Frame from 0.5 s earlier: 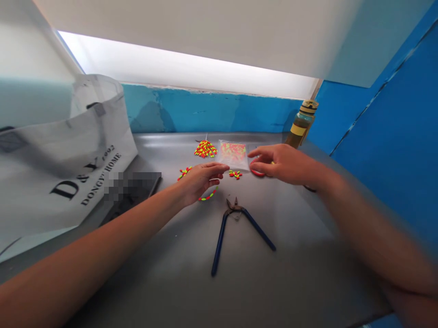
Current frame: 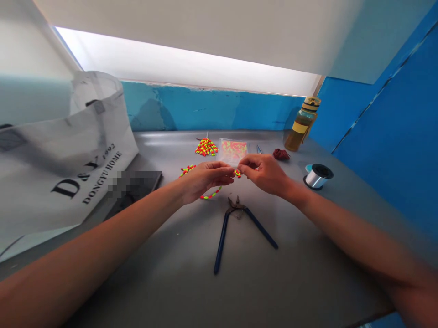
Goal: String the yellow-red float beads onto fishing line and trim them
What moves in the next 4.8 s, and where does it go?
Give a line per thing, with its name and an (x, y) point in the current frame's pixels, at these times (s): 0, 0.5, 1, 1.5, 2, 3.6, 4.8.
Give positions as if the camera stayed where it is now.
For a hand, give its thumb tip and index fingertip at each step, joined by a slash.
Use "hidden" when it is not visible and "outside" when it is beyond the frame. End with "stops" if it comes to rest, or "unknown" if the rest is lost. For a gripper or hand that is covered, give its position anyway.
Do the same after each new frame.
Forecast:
string of yellow-red float beads: (211, 195) (218, 187) (198, 192) (200, 184) hidden hidden hidden
left hand: (234, 171)/(233, 172) (234, 176)/(232, 180) (214, 181)/(210, 181) (212, 171)/(208, 169) (202, 176)/(197, 179) (145, 209)/(120, 182) (117, 239)/(130, 222)
right hand: (239, 167)/(240, 174) (244, 155)/(244, 159) (236, 172)/(234, 171) (235, 177)/(233, 179) (232, 189)/(228, 189) (231, 192)/(230, 196) (231, 191)/(228, 192)

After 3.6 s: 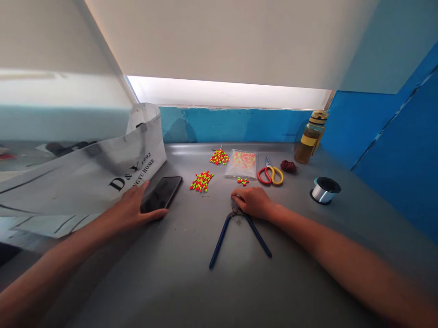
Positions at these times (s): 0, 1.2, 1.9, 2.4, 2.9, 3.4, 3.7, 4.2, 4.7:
black smartphone: (162, 195) (162, 197) (158, 198) (158, 198) (158, 198) (158, 198) (158, 198) (157, 199) (162, 219)
left hand: (165, 207)/(151, 183) (143, 228)/(154, 216) (247, 213)/(256, 210) (253, 218)/(257, 221) (241, 212)/(245, 207) (151, 221)/(156, 206) (156, 226)/(162, 212) (160, 217)/(150, 186) (158, 237)/(145, 198)
right hand: (236, 199)/(236, 203) (237, 198)/(235, 199) (265, 172)/(264, 174) (291, 173)/(286, 173) (271, 202)/(276, 205) (268, 210)/(273, 214) stops

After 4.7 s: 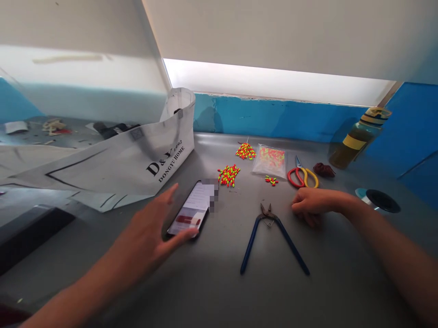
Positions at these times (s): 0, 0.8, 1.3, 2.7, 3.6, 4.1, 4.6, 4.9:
black smartphone: (193, 210) (198, 194) stops
left hand: (188, 228)/(179, 187) (185, 195)/(197, 194) (182, 194)/(192, 196) (184, 199)/(195, 200) (190, 214)/(196, 220) (186, 244)/(172, 197) (207, 214)/(198, 180) (289, 233)/(292, 230)
right hand: (298, 215)/(302, 220) (297, 214)/(301, 219) (298, 215)/(303, 220) (298, 214)/(302, 219) (297, 214)/(302, 220) (294, 215)/(301, 220) (295, 214)/(301, 219) (305, 202)/(298, 202)

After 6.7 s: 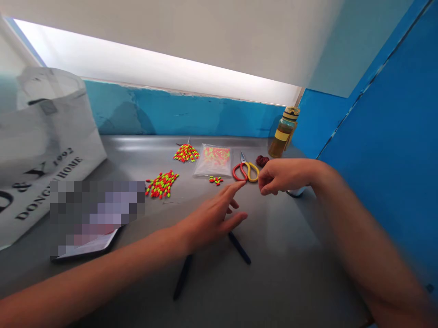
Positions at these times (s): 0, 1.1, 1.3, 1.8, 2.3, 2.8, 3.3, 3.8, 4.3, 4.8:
left hand: (244, 216)/(248, 185) (243, 203)/(244, 206) (240, 194)/(239, 201) (239, 190)/(237, 199) (232, 184)/(233, 192) (237, 191)/(238, 199) (232, 185)/(232, 194) (233, 185)/(232, 191) (233, 186)/(232, 190) (226, 176)/(225, 182)
right hand: (265, 195)/(266, 197) (249, 184)/(250, 187) (262, 198)/(270, 200) (234, 196)/(240, 199) (262, 194)/(268, 197) (242, 192)/(248, 197) (237, 183)/(238, 188) (240, 188)/(247, 191) (230, 184)/(233, 186) (236, 178)/(240, 183)

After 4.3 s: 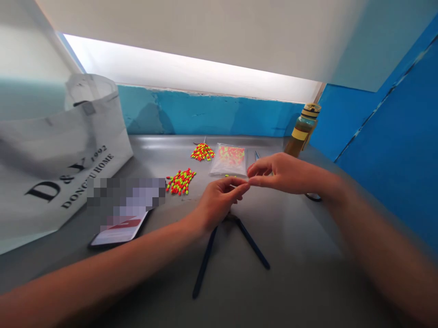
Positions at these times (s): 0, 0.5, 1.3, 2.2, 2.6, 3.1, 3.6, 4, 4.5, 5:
left hand: (251, 185)/(249, 190) (244, 175)/(242, 181) (243, 177)/(242, 183) (236, 194)/(236, 186) (237, 195)/(238, 186) (238, 195)/(237, 185) (237, 195)/(239, 185) (237, 196)/(238, 188) (233, 197)/(236, 194) (232, 194)/(233, 197)
right hand: (249, 183)/(250, 186) (255, 177)/(258, 183) (249, 178)/(254, 183) (243, 179)/(245, 180) (242, 180)/(245, 182) (241, 181)/(241, 183) (239, 182)/(239, 183) (239, 180)/(240, 183) (241, 180)/(240, 182) (242, 177)/(241, 180)

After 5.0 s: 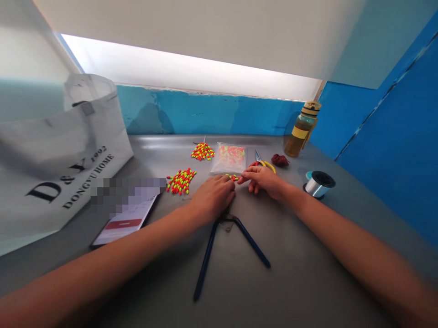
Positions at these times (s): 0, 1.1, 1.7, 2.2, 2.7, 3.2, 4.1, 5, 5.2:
left hand: (233, 193)/(233, 196) (238, 186)/(237, 189) (238, 179)/(235, 179) (238, 180)/(239, 179) (238, 179)/(238, 180) (240, 181)/(240, 181) stops

